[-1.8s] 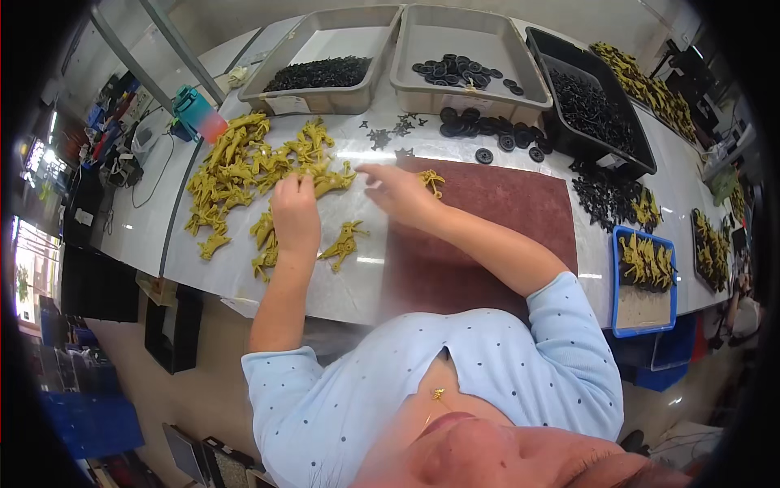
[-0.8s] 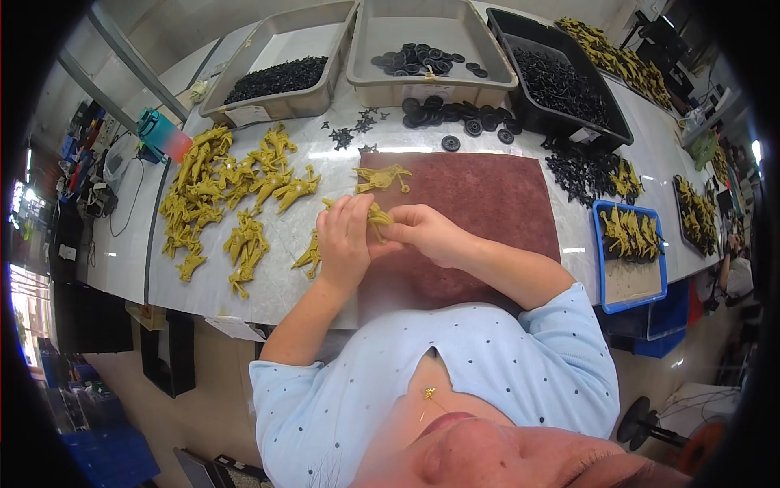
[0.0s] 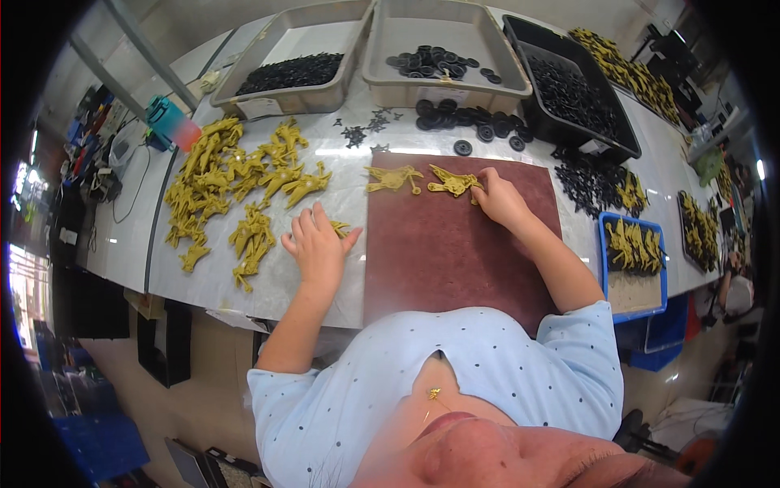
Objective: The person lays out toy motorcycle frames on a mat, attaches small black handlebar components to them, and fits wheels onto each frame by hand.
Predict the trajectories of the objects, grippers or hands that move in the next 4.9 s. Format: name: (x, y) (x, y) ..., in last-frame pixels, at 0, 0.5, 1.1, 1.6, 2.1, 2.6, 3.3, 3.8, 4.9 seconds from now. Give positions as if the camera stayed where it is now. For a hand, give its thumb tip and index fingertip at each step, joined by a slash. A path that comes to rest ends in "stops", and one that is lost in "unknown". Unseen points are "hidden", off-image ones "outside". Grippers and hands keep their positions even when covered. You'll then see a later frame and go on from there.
yellow toy motorcycle frame half: (453, 182) (435, 183) (450, 185) (450, 185) (450, 185) (466, 183) (454, 179) (463, 181) (463, 181)
yellow toy motorcycle frame half: (305, 185) (305, 180) (408, 225) (520, 181) (512, 188) (513, 186) (522, 187) stops
yellow toy motorcycle frame half: hidden hidden (277, 181) (277, 181) (277, 181) (277, 181) (319, 176) (390, 227) (391, 231)
yellow toy motorcycle frame half: (331, 229) (320, 244) (320, 244) hidden hidden hidden hidden hidden hidden
yellow toy motorcycle frame half: hidden (300, 180) (391, 224) (312, 214) (308, 228) (308, 228) hidden hidden hidden
yellow toy motorcycle frame half: hidden hidden hidden hidden hidden hidden (315, 178) (380, 225) (328, 226)
left hand: (349, 229)/(314, 206) (302, 191)/(305, 174) (419, 252)/(398, 207) (329, 215)/(299, 201) (414, 200)/(423, 168) (444, 187)/(449, 164) (311, 185)/(308, 164) (403, 247)/(389, 208) (349, 237)/(318, 209)
right hand: (472, 187)/(483, 173) (445, 177)/(443, 162) (412, 237)/(402, 239) (540, 183)/(538, 187) (519, 188)/(528, 172) (519, 197)/(520, 168) (459, 184)/(452, 170) (399, 240)/(392, 237) (413, 235)/(409, 206)

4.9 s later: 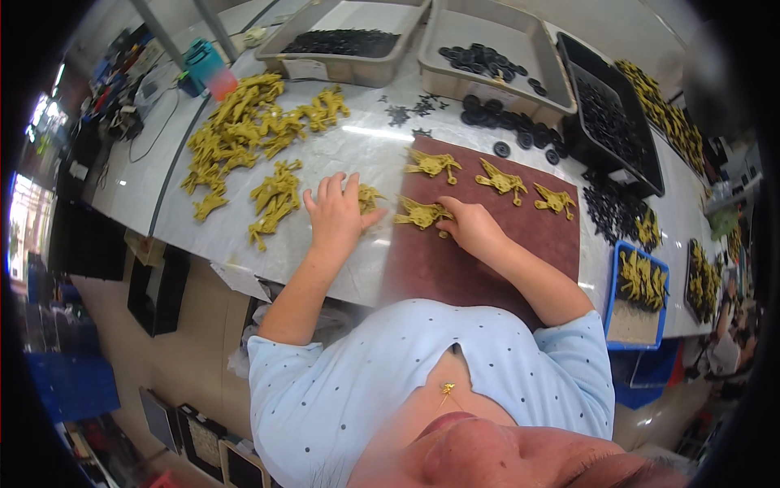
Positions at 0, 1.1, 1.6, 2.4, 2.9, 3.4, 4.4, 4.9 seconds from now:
yellow toy motorcycle frame half: hidden (435, 225) (448, 237) (494, 226) (486, 220) (497, 225) stops
yellow toy motorcycle frame half: hidden (260, 225) (260, 225) (249, 229) (267, 205) (433, 208) (498, 232) (547, 235)
yellow toy motorcycle frame half: hidden (424, 221) (383, 208) (351, 196) (351, 196) hidden hidden hidden
yellow toy motorcycle frame half: hidden hidden hidden (252, 228) (269, 202) (435, 198) (359, 182) (334, 190)
left hand: (378, 212)/(354, 178) (420, 245)/(427, 209) (391, 219)/(396, 193) (305, 199)/(282, 175) (277, 205)/(271, 186) (436, 210)/(422, 179) (360, 199)/(340, 157) (340, 196)/(314, 174)
right hand: (442, 223)/(443, 194) (436, 244)/(432, 256) (463, 253)/(457, 258) (508, 237)/(517, 209) (486, 230)/(492, 209) (451, 238)/(445, 219) (526, 228)/(518, 209) (564, 245)/(577, 232)

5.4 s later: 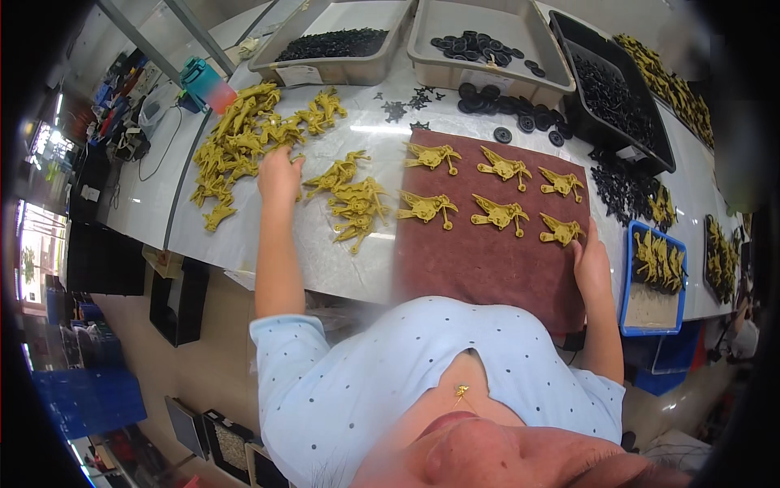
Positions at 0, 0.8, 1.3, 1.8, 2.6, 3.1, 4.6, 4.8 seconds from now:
yellow toy motorcycle frame half: (290, 171) (431, 222) (440, 246) (427, 253) (424, 270) (433, 269) stops
yellow toy motorcycle frame half: hidden hidden hidden hidden (303, 125) (309, 116) (483, 236) (494, 265)
yellow toy motorcycle frame half: (288, 171) (418, 219) (426, 245) (296, 189) (320, 205) (320, 205) hidden hidden
yellow toy motorcycle frame half: hidden hidden hidden hidden (301, 123) (306, 114) (448, 216) (458, 253)
left hand: (303, 162)/(287, 148) (417, 238)/(426, 194) (445, 263)/(440, 225) (288, 198)/(274, 178) (317, 134)/(316, 124) (307, 111)/(310, 103) (457, 250)/(439, 194) (483, 281)/(475, 227)
right hand: (577, 244)/(592, 218) (446, 235)/(437, 240) (441, 256)/(442, 263) (447, 262)/(443, 268) (448, 282)/(441, 240) (461, 267)/(462, 238) (465, 256)/(463, 255) (467, 272)/(463, 270)

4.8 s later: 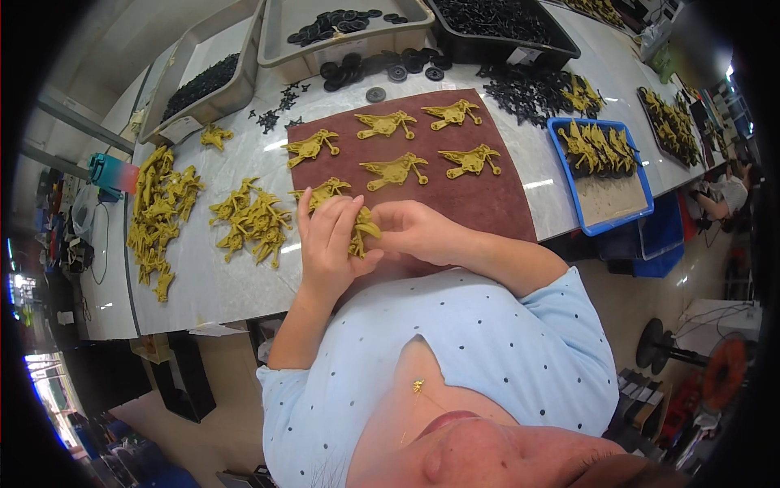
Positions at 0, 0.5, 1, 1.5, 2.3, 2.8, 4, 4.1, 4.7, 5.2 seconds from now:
yellow toy motorcycle frame half: (361, 228) (400, 196) (409, 230) (405, 238) (405, 238) (405, 238) (405, 238) (405, 238) (424, 230) (413, 235)
yellow toy motorcycle frame half: (216, 137) (216, 137) (216, 137) (220, 132) (373, 210) (404, 231) (485, 212) stops
yellow toy motorcycle frame half: (353, 228) (229, 213) (233, 214) hidden hidden hidden hidden hidden hidden hidden
yellow toy motorcycle frame half: hidden hidden hidden (215, 135) (359, 212) (369, 195) (223, 210) (226, 205) (243, 197) hidden
left hand: (390, 245)/(358, 196) (208, 222)/(219, 197) (262, 204)/(238, 195) (230, 135)/(215, 130) (323, 233)/(352, 218) (429, 257)/(414, 199) (233, 203)/(215, 203) (233, 203)/(213, 203) (409, 258)/(422, 222) (449, 174)/(454, 143)
right hand: (372, 243)/(369, 243) (424, 211)/(418, 206) (442, 226)/(436, 207) (438, 233)/(444, 189) (407, 194)/(386, 207) (412, 244)/(396, 231) (509, 213)/(508, 197) (508, 214)/(507, 198) (509, 217)/(505, 194) (543, 130)/(541, 125)

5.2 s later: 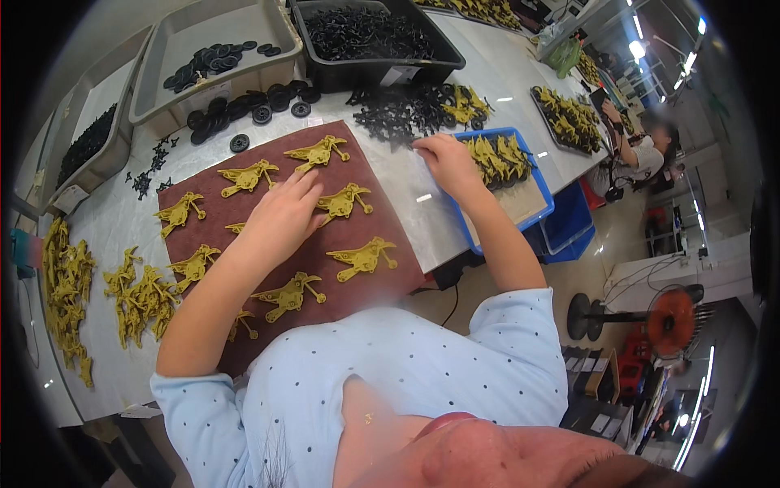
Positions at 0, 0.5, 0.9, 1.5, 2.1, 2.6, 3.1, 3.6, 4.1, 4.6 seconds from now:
small black toy handlebar: hidden (385, 113) (359, 118) (318, 127) (317, 135) (315, 139) (319, 136) stops
left hand: (318, 221)/(319, 186) (344, 191)/(329, 155) (337, 192)/(328, 159) (316, 182)/(329, 160) (323, 179)/(330, 161) (324, 179)/(330, 162) (317, 181)/(326, 161) (313, 181)/(326, 160) (314, 180)/(324, 159) (251, 207)/(260, 178)
right hand: (420, 153)/(418, 147) (388, 118)/(393, 117) (370, 115)/(363, 115) (334, 129)/(333, 127) (331, 134)/(332, 133) (330, 137)/(330, 134) (319, 143)/(328, 138) (320, 141)/(328, 135) (373, 139)/(381, 130) (380, 120)/(383, 123)

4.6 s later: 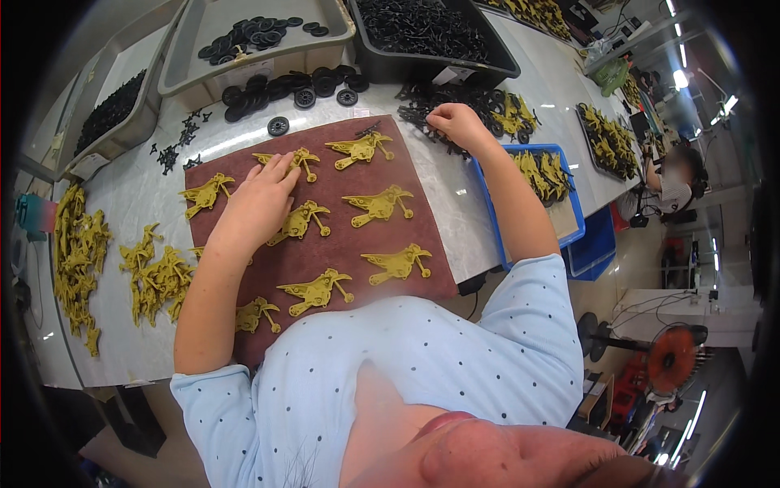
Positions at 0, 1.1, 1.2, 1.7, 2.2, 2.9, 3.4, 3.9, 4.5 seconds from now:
small black toy handlebar: (428, 120) (274, 173) (270, 172) (291, 133) (290, 148) (297, 147) stops
small black toy handlebar: hidden hidden hidden hidden hidden hidden (402, 103) (411, 98) (395, 125)
left hand: (286, 197)/(298, 166) (298, 183)/(291, 174) (300, 181)/(296, 180) (317, 206)/(302, 172) (320, 210)/(302, 177) (316, 209)/(300, 177) (313, 205)/(304, 176) (238, 214)/(229, 184) (211, 220)/(200, 197)
right hand: (428, 120)/(431, 123) (291, 160)/(293, 154) (287, 161)/(287, 156) (307, 133)/(305, 126) (305, 148)/(306, 144) (366, 98)/(363, 93) (404, 110)/(411, 105) (412, 87)/(412, 88) (401, 134)/(396, 123)

